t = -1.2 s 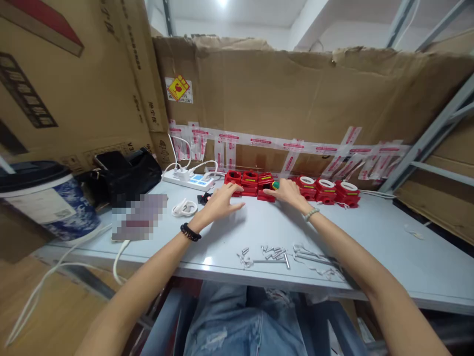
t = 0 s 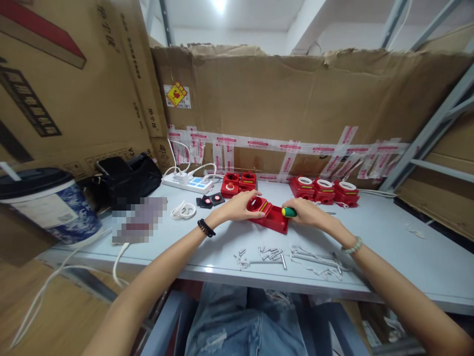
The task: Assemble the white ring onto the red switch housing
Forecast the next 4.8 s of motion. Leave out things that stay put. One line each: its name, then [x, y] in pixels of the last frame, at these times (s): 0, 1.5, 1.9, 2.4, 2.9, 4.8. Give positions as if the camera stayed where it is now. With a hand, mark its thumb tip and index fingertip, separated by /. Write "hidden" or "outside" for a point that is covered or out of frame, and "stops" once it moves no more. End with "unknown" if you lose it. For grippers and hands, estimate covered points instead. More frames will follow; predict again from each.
red switch housing cover: [258, 207] [291, 180] [288, 184] [290, 184] [287, 190] [284, 197]
white plastic ring: hidden hidden [177, 198] [264, 181] [271, 191] [271, 197]
green and yellow screwdriver: [290, 212] [310, 202] [308, 202] [306, 201] [304, 220] [300, 203]
left hand: [265, 215]/[263, 196] [183, 218]/[189, 201] [185, 203]/[185, 200] [264, 188]/[260, 189] [273, 203]/[270, 181] [271, 208]/[277, 185]
right hand: [291, 216]/[288, 218] [293, 176]/[298, 192] [286, 185]/[290, 194] [282, 198]/[284, 182] [276, 210]/[277, 188] [278, 203]/[276, 194]

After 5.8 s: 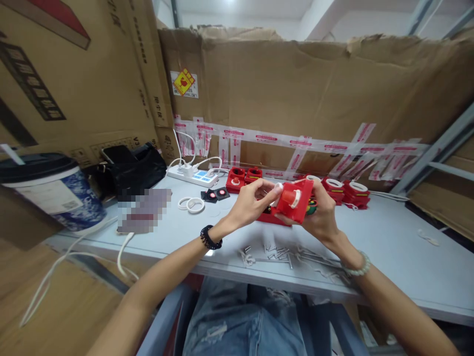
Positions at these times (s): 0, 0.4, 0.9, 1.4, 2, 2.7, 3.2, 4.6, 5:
red switch housing cover: [293, 200] [301, 203] [308, 207] [307, 201] [305, 204] [306, 205] [302, 206] [299, 194] [298, 194]
left hand: [283, 190]/[278, 190] [284, 198]/[281, 183] [284, 211]/[291, 182] [279, 196]/[278, 176] [283, 204]/[285, 178] [285, 206]/[286, 180] [283, 204]/[283, 183] [282, 214]/[294, 182] [283, 215]/[292, 184]
right hand: [279, 213]/[296, 185] [282, 212]/[299, 182] [286, 212]/[306, 183] [286, 209]/[304, 178] [284, 211]/[302, 181] [285, 212]/[305, 181] [288, 209]/[303, 183] [288, 205]/[291, 191] [287, 205]/[289, 184]

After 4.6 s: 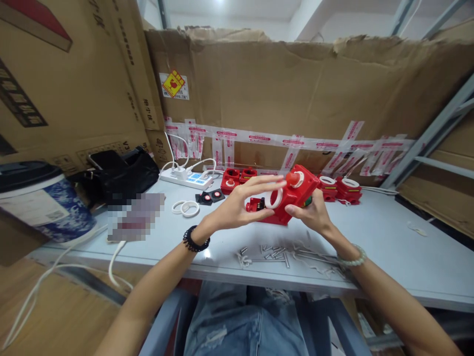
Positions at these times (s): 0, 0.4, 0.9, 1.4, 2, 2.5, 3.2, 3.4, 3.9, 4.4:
green and yellow screwdriver: [308, 202] [308, 200] [307, 200] [305, 202] [306, 202] [306, 201] [306, 202] [306, 202] [308, 200] [310, 222]
right hand: [282, 205]/[285, 190] [281, 204]/[283, 183] [279, 204]/[283, 185] [276, 207]/[282, 187] [276, 206]/[284, 191] [276, 208]/[284, 189] [277, 207]/[286, 192] [277, 208]/[286, 193] [282, 205]/[285, 193] [292, 190]/[293, 201]

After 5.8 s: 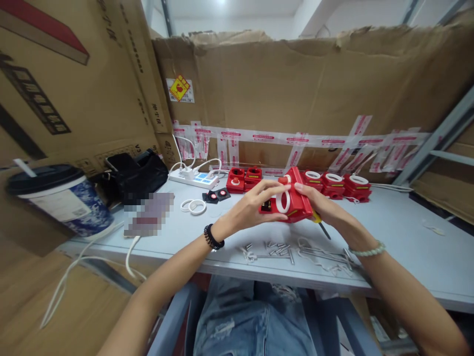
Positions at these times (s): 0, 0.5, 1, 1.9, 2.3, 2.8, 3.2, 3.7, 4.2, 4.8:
red switch housing cover: [292, 197] [292, 193] [286, 195] [276, 197] [236, 210] [238, 214] [240, 215] [237, 213] [240, 208] [242, 203]
white plastic ring: [283, 201] [281, 195] [284, 203] [270, 198] [234, 204] [237, 208] [238, 210] [237, 207] [240, 202] [241, 198]
green and yellow screwdriver: [318, 219] [305, 217] [312, 214] [322, 211] [308, 203] [306, 205] [305, 206] [307, 209] [313, 213] [322, 220]
left hand: [286, 219]/[291, 192] [287, 212]/[283, 185] [289, 223]/[290, 191] [277, 215]/[275, 185] [241, 210]/[236, 195] [244, 214]/[233, 205] [249, 222]/[236, 205] [240, 216]/[235, 204] [241, 212]/[241, 198] [239, 210]/[242, 192]

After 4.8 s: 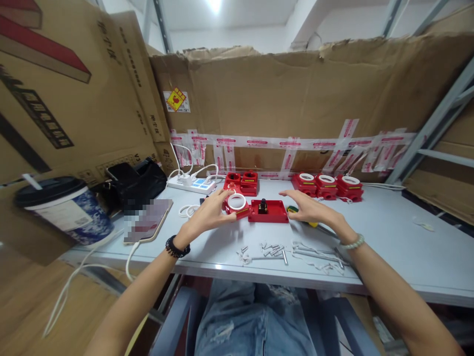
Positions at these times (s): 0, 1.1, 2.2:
red switch housing cover: [237, 207] [278, 202] [266, 208]
white plastic ring: [236, 202] [278, 196] [266, 202]
left hand: [234, 214]/[237, 196] [252, 203]/[258, 189] [257, 225]/[259, 193]
right hand: [289, 214]/[278, 195] [272, 211]/[273, 195] [264, 215]/[262, 197]

